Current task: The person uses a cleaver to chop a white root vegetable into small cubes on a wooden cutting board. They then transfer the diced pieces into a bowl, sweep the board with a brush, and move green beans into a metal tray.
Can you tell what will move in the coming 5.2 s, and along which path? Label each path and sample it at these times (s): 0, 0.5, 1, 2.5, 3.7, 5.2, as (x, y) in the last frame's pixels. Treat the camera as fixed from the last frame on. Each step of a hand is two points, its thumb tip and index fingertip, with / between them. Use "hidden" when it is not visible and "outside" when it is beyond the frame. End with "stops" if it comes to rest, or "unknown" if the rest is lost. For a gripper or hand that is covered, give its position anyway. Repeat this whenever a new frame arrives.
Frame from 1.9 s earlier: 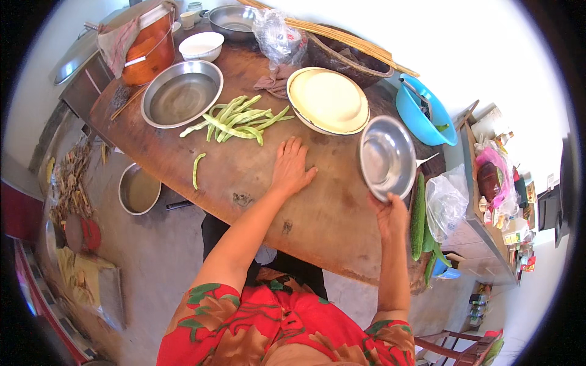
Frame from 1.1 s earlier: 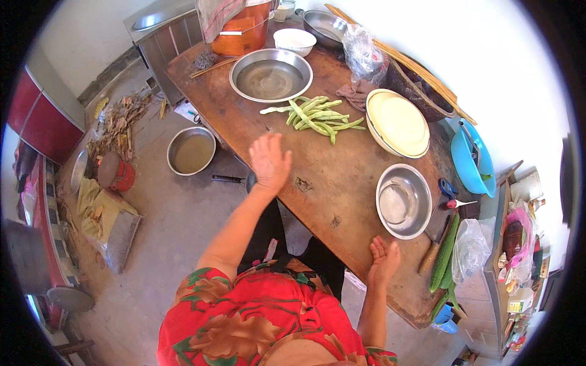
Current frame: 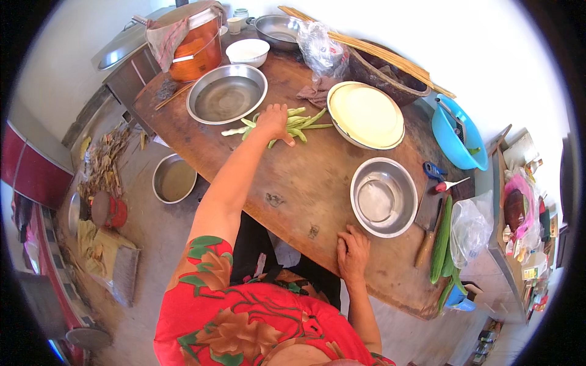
bunch of green beans: (282, 125) (276, 138) (266, 123) (234, 99) (229, 97) (229, 97)
single long green bean: hidden (313, 143) (313, 143) (313, 143) (284, 133) hidden
left hand: (291, 145)/(284, 109) (284, 142)/(283, 126) (276, 132)/(270, 110) (240, 102)/(231, 80) (266, 138)/(266, 132) (306, 121)/(306, 116)

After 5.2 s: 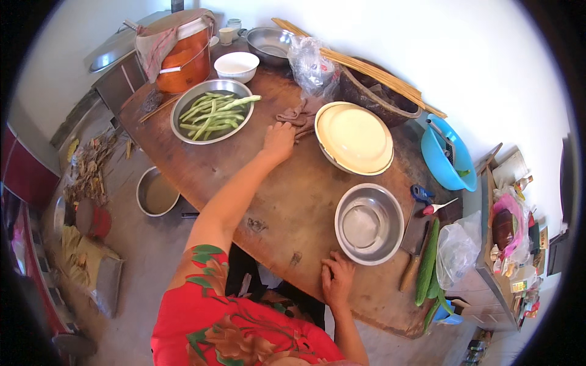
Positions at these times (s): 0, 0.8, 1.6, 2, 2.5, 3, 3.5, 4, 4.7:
pinkish-brown cloth rag: (296, 120) (259, 165) (232, 170) (233, 170) (233, 170) (233, 170) (229, 172) (272, 147) (206, 200)
left hand: (290, 140)/(290, 135) (241, 187)/(238, 165) (212, 174)/(208, 163) (227, 205)/(224, 201) (239, 206)/(234, 203) (290, 223)/(292, 219) (262, 180)/(238, 157) (301, 165)/(302, 147) (220, 220)/(219, 208)

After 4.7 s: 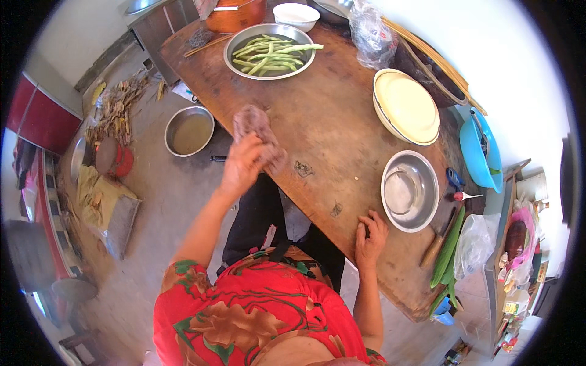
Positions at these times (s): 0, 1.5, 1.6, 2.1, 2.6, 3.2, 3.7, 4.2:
pinkish-brown cloth rag: (257, 135) (218, 75) (214, 67) stops
left hand: (263, 160)/(266, 148) (226, 85)/(224, 78) (223, 77)/(222, 71) (223, 89)/(210, 70) (321, 167)/(321, 151) (352, 175)/(352, 170) (272, 75)/(265, 85) (264, 80)/(257, 82)

